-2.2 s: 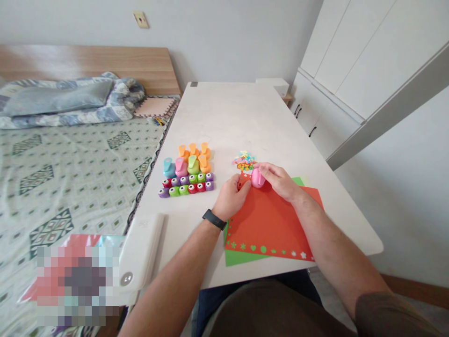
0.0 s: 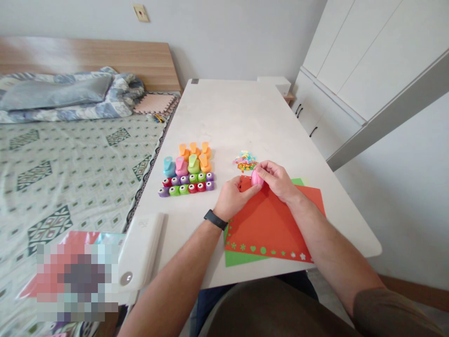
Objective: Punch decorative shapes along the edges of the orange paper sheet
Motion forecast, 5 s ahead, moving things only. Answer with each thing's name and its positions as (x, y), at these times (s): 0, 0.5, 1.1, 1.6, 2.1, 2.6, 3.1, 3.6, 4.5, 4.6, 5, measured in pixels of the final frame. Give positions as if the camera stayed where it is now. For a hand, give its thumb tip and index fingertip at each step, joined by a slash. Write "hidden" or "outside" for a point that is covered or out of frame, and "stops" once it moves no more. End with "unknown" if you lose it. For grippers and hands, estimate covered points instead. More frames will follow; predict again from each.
orange paper sheet: (272, 220) (273, 219) (272, 220) (272, 220) (272, 223) (272, 223) (273, 222) (272, 222) (281, 224) stops
bright pink craft punch: (257, 178) (256, 177) (268, 166) (268, 165) (270, 161) (270, 163) (270, 163) (272, 164) (280, 149) (281, 148) (283, 144)
left hand: (262, 186)/(252, 189) (259, 187)/(250, 189) (255, 188)/(250, 188) (254, 188)/(249, 189) (261, 204)/(261, 203) (261, 210)/(262, 207) (261, 210)/(259, 203) (262, 202)/(257, 202) (258, 197)/(247, 201) stops
right hand: (258, 167)/(258, 173) (258, 168)/(261, 170) (279, 153)/(276, 161) (278, 154)/(279, 158) (278, 156)/(283, 155) (276, 156)/(282, 157) (277, 156)/(283, 157) (279, 154)/(283, 159) unknown

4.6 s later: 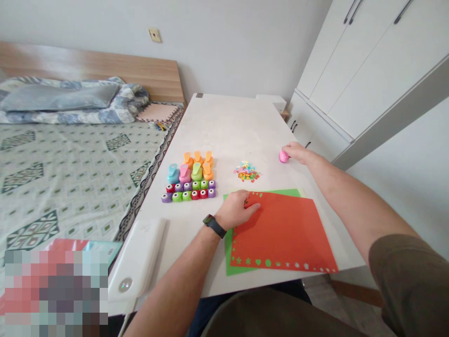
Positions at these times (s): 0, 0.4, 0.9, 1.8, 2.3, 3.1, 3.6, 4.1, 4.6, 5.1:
orange craft punch: (188, 159) (188, 159) (188, 159) (188, 159) (186, 158) (213, 142) (265, 176) (267, 186) stops

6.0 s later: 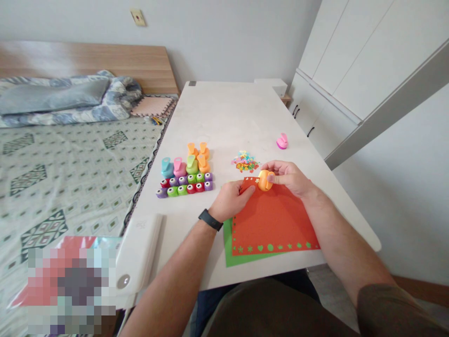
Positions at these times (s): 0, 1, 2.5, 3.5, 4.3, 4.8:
orange craft punch: (265, 181) (272, 162) (290, 142) stops
orange craft punch: (192, 149) (192, 149) (192, 149) (192, 149) (181, 136) (244, 154)
right hand: (266, 179)/(262, 170) (278, 157)/(278, 152) (286, 139)/(288, 140) (221, 129)/(225, 124) (177, 140)/(182, 136) (245, 151)/(249, 144)

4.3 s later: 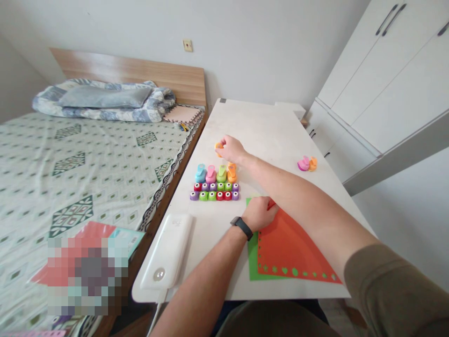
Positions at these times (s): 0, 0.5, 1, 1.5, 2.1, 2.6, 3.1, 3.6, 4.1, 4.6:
orange craft punch: (219, 147) (279, 171) (298, 189) (298, 198) (300, 199) (299, 199) (299, 197) (304, 183) (303, 179) (305, 184)
left hand: (277, 205)/(273, 214) (280, 204)/(269, 211) (282, 204)/(272, 212) (282, 203)/(273, 211) (282, 202)/(272, 210) (282, 203)/(272, 211) (282, 203)/(272, 211) (283, 203)/(271, 211) (288, 212)/(273, 218) (289, 214)/(274, 220)
right hand: (217, 150)/(221, 147) (284, 170)/(285, 163) (303, 189)/(302, 183) (301, 196)/(298, 188) (301, 197)/(298, 189) (300, 197)/(302, 190) (298, 196)/(303, 189) (305, 182)/(310, 180) (302, 185)/(309, 180) (307, 180)/(308, 180)

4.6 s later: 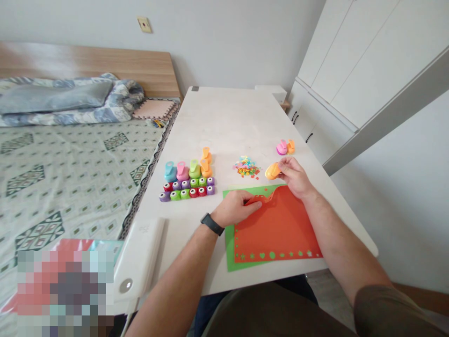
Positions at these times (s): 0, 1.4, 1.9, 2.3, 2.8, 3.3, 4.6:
orange craft punch: (273, 170) hidden (297, 149) stops
orange craft punch: (207, 154) (207, 154) (207, 154) (207, 154) (207, 154) (205, 152) (277, 176)

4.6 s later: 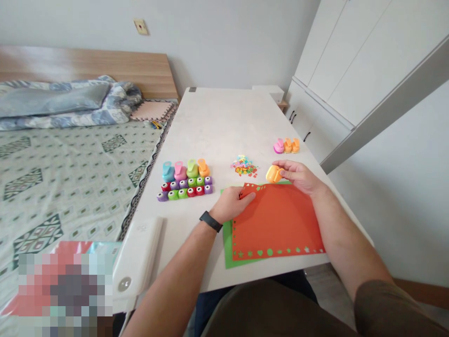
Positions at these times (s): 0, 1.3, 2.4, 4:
orange craft punch: (274, 174) (272, 179) (272, 184) (273, 184)
right hand: (280, 173)/(274, 165) (276, 176)/(270, 169) (273, 184)/(266, 175) (272, 182)/(270, 176)

